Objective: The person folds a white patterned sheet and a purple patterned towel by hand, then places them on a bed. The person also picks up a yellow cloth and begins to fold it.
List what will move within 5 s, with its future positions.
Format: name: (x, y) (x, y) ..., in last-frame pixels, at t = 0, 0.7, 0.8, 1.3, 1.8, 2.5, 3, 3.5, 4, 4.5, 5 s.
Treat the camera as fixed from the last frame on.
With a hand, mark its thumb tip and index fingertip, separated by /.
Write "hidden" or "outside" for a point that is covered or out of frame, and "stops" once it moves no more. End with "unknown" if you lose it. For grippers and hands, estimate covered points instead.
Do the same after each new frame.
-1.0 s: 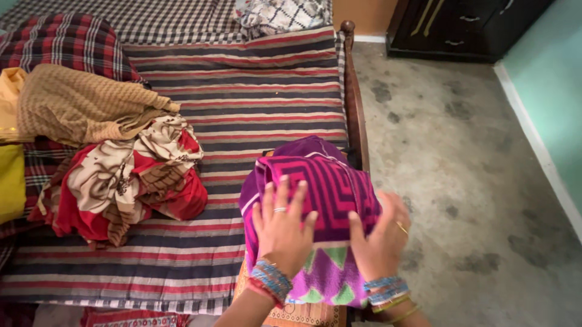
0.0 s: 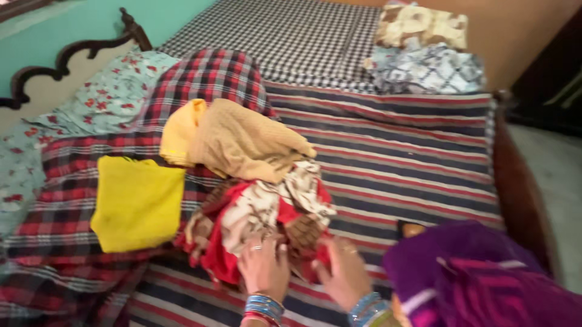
yellow cloth with green stripe: (138, 203) (209, 207) (256, 221) (281, 307) outside outside outside outside outside outside outside
left hand: (282, 249)/(275, 236) (184, 234)/(176, 219) (209, 258)/(207, 237) outside outside outside outside outside outside outside unknown
right hand: (315, 263)/(322, 241) (232, 234)/(233, 235) (244, 227)/(240, 228) outside outside outside outside outside outside outside outside

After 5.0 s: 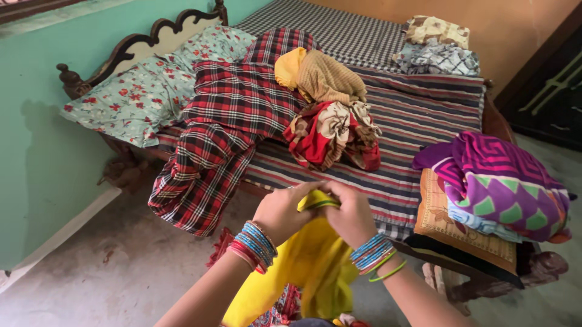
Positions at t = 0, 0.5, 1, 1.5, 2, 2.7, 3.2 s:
yellow cloth with green stripe: (300, 259) (273, 242) (302, 265) (306, 247) (302, 237) (287, 234) (275, 237)
left hand: (310, 208)/(314, 185) (239, 170)/(240, 160) (305, 216)/(309, 196) (254, 177)/(245, 170) (295, 197)/(299, 178) (283, 194)/(289, 179) (273, 195)/(277, 184)
right hand: (326, 202)/(323, 190) (369, 238)/(364, 229) (325, 212)/(324, 201) (380, 230)/(376, 219) (340, 208)/(339, 194) (332, 207)/(321, 200) (306, 210)/(306, 202)

